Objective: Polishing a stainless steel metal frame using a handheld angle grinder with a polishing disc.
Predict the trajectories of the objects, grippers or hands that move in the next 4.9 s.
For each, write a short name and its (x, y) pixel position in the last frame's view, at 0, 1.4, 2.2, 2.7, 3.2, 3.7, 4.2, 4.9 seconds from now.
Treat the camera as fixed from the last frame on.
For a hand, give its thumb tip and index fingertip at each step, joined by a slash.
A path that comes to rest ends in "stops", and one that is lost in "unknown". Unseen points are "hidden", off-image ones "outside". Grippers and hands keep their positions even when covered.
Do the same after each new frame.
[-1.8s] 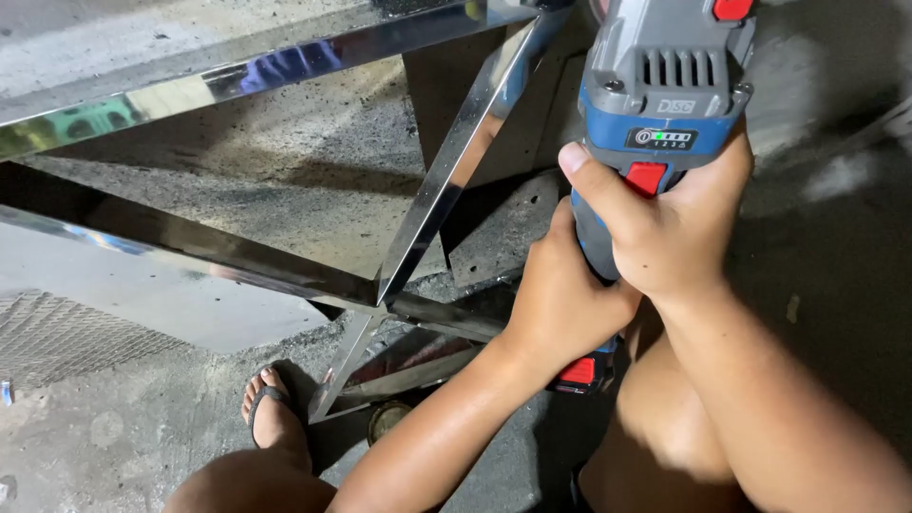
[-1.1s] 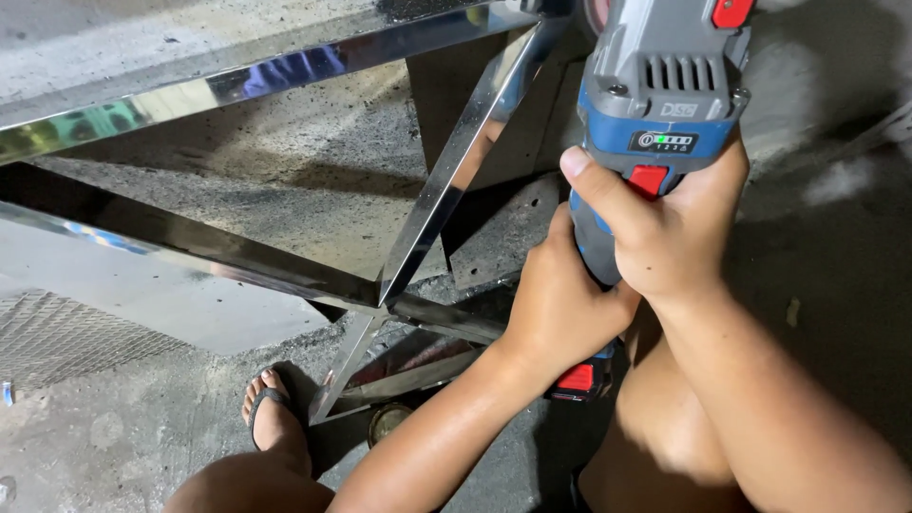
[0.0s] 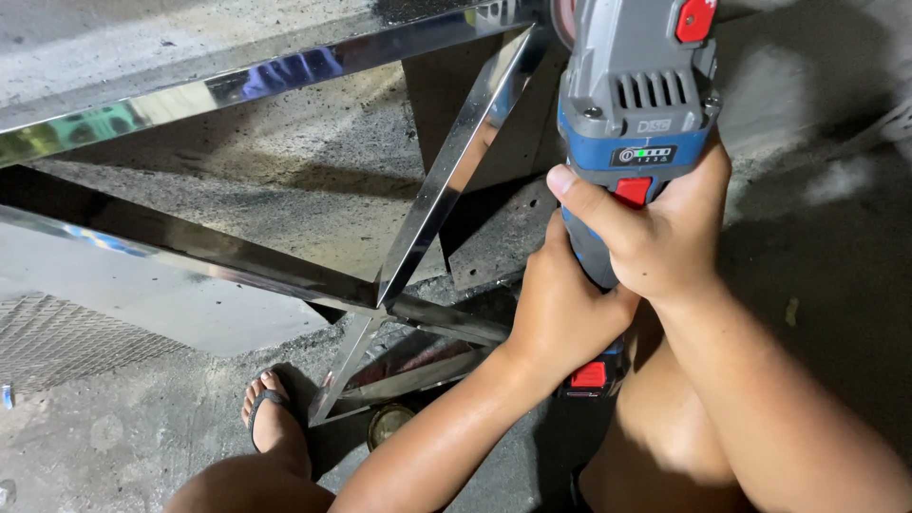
blue and gray cordless angle grinder: (636, 170) (670, 160) (651, 163) (652, 163) (654, 164) (641, 173) (650, 171) (696, 143)
left hand: (635, 272)/(596, 222) (647, 279)/(604, 226) (642, 281)/(599, 225) (644, 278)/(602, 221) (642, 280)/(597, 228) (642, 281)/(602, 222) (642, 281)/(601, 221) (661, 296)/(617, 224)
right hand: (564, 166)/(604, 122) (594, 150)/(625, 129) (577, 158)/(627, 109) (582, 156)/(626, 112) (582, 160)/(622, 112) (570, 169)/(613, 120) (576, 165)/(620, 126) (612, 138)/(659, 106)

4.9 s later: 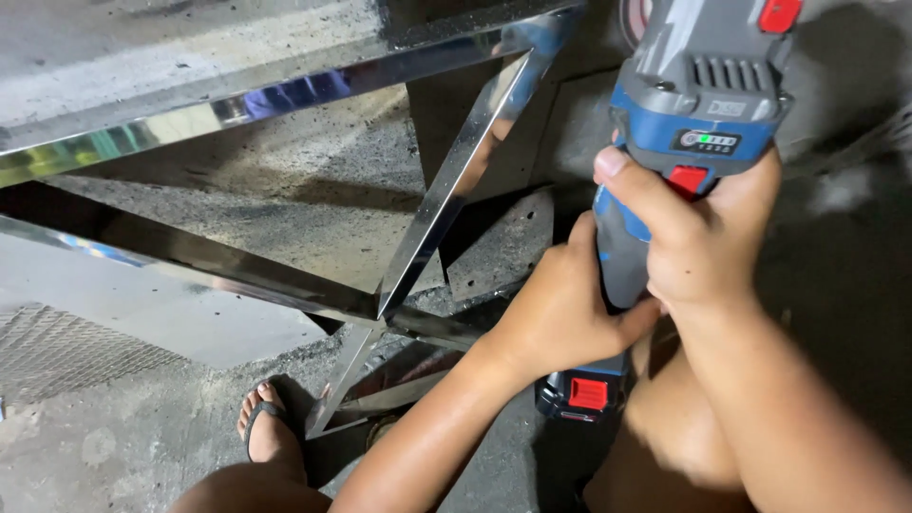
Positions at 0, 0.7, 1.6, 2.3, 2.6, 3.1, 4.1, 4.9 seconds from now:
blue and gray cordless angle grinder: (690, 158) (690, 146) (655, 177) (645, 190) (658, 181) (656, 184) (663, 184) (639, 175)
right hand: (610, 153)/(654, 123) (609, 149)/(628, 141) (583, 174)/(618, 147) (574, 183)/(610, 149) (585, 175)/(618, 142) (586, 183)/(622, 140) (591, 180)/(627, 144) (565, 176)/(610, 129)

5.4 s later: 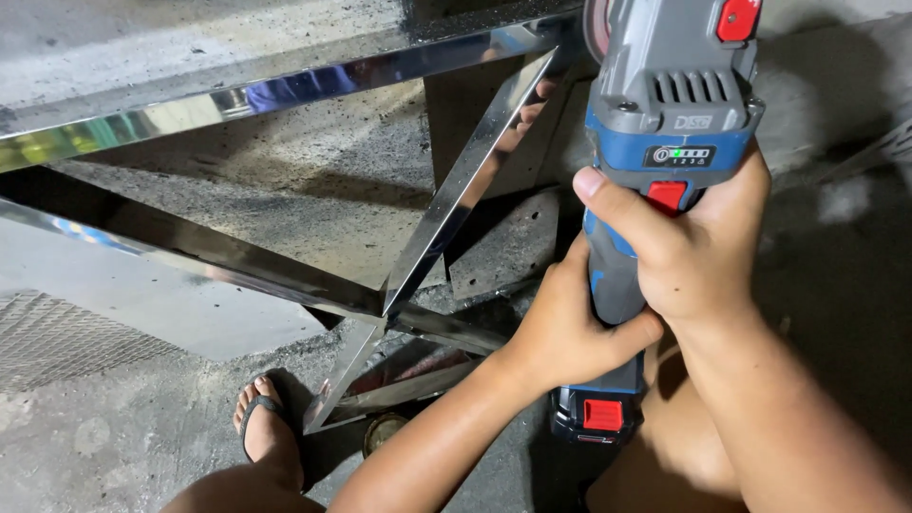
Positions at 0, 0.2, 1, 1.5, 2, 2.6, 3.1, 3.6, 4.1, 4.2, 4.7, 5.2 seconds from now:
blue and gray cordless angle grinder: (668, 172) (653, 176) (669, 182) (639, 195) (646, 195) (668, 189) (641, 199) (696, 164) (681, 181) (677, 183) (665, 187) (665, 182)
left hand: (654, 315)/(635, 252) (653, 315)/(626, 253) (652, 314)/(633, 251) (648, 309)/(618, 250) (655, 310)/(623, 252) (657, 311)/(630, 256) (652, 308)/(616, 247) (664, 301)/(638, 242) (658, 304)/(636, 242) (654, 304)/(635, 244) (658, 304)/(629, 255) (652, 298)/(631, 240)
right hand: (590, 171)/(642, 123) (579, 176)/(633, 124) (593, 177)/(638, 140) (567, 196)/(611, 154) (576, 192)/(615, 149) (598, 185)/(641, 142) (570, 200)/(613, 154) (621, 160)/(663, 141) (607, 179)/(631, 156) (603, 179)/(633, 156) (596, 184)/(630, 149) (593, 175)/(633, 146)

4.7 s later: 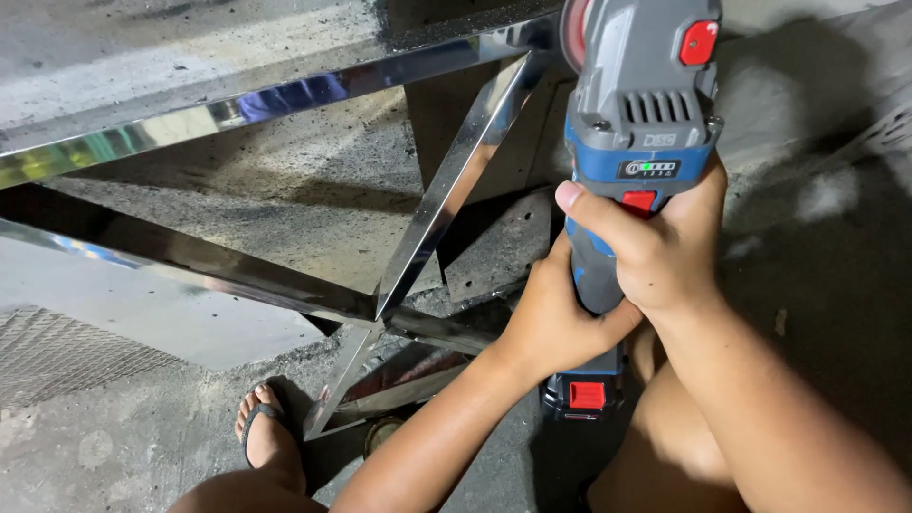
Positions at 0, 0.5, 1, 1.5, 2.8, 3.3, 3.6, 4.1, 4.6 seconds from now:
blue and gray cordless angle grinder: (641, 184) (641, 179) (638, 177) (651, 174) (647, 183) (644, 187) (639, 189) (639, 189) (623, 200)
left hand: (640, 299)/(612, 252) (635, 293)/(614, 237) (636, 292)/(612, 244) (643, 293)/(619, 234) (629, 304)/(616, 243) (631, 304)/(616, 248) (630, 302)/(610, 257) stops
right hand: (572, 184)/(604, 148) (569, 175)/(607, 145) (569, 176)/(606, 139) (579, 173)/(616, 141) (577, 178)/(611, 147) (576, 180)/(614, 145) (572, 185)/(612, 146) (571, 186)/(610, 154) (557, 198)/(603, 155)

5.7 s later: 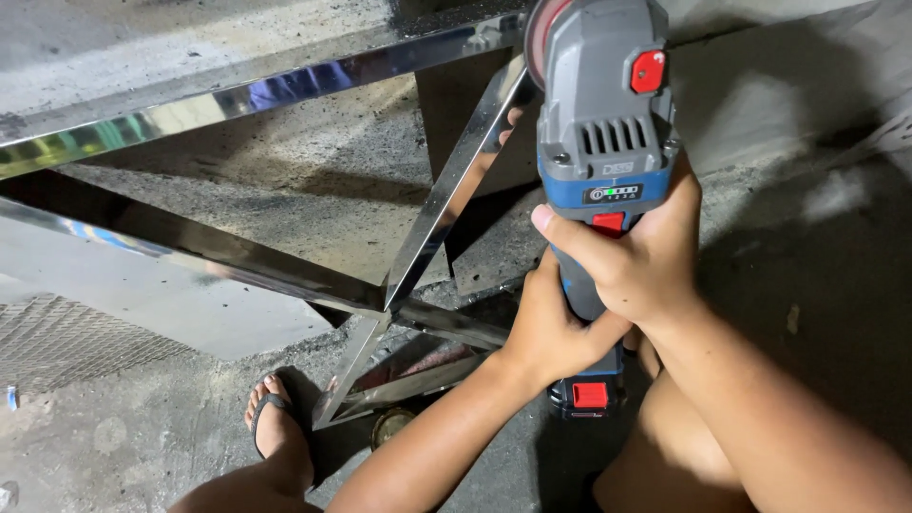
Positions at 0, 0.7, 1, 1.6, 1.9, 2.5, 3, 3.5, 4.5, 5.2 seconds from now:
blue and gray cordless angle grinder: (610, 207) (614, 207) (616, 209) (593, 214) (616, 210) (564, 219) (606, 213) (599, 212) (579, 205) (609, 197)
left hand: (628, 300)/(602, 255) (632, 300)/(601, 250) (633, 303)/(610, 254) (619, 299)/(597, 255) (635, 303)/(611, 247) (604, 292)/(580, 235) (630, 301)/(606, 255) (625, 300)/(601, 255) (608, 293)/(582, 256) (620, 299)/(591, 249)
right hand: (546, 208)/(587, 151) (548, 207)/(593, 157) (552, 209)/(602, 151) (532, 214)/(573, 158) (553, 210)/(592, 161) (502, 227)/(544, 156) (542, 216)/(588, 162) (538, 215)/(580, 154) (515, 210)/(566, 144) (540, 197)/(586, 144)

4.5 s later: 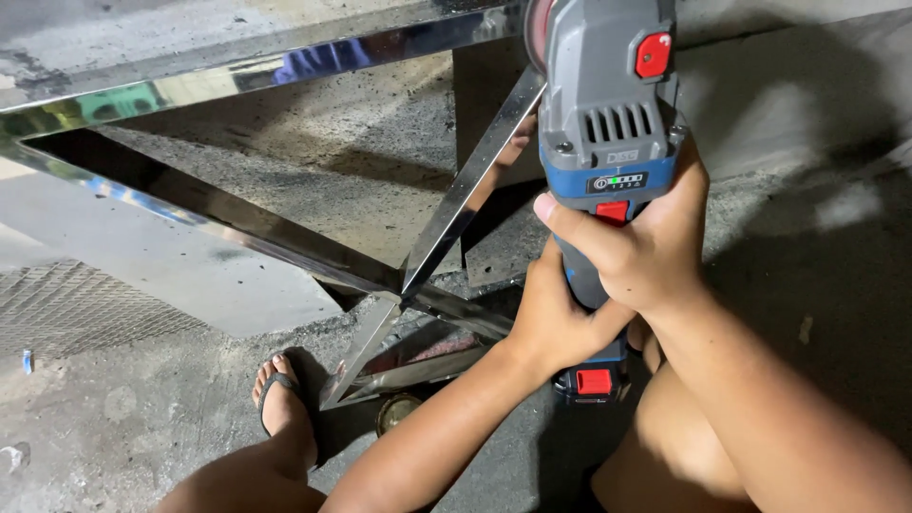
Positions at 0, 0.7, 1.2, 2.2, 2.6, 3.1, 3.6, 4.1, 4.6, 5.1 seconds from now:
blue and gray cordless angle grinder: (613, 195) (644, 188) (657, 177) (623, 180) (638, 167) (625, 178) (617, 176) (635, 180) (617, 184) (660, 171)
left hand: (635, 286)/(610, 248) (647, 292)/(619, 242) (647, 290)/(614, 229) (635, 278)/(617, 237) (631, 280)/(609, 236) (628, 281)/(604, 229) (623, 280)/(599, 235) (638, 284)/(612, 244) (631, 279)/(610, 239) (654, 280)/(629, 237)
right hand: (549, 196)/(606, 131) (576, 184)/(627, 132) (585, 175)/(705, 82) (554, 175)/(709, 28) (567, 156)/(740, 14) (556, 171)/(717, 29) (546, 167)/(711, 19) (564, 173)/(724, 27) (546, 183)/(697, 30) (585, 166)/(755, 19)

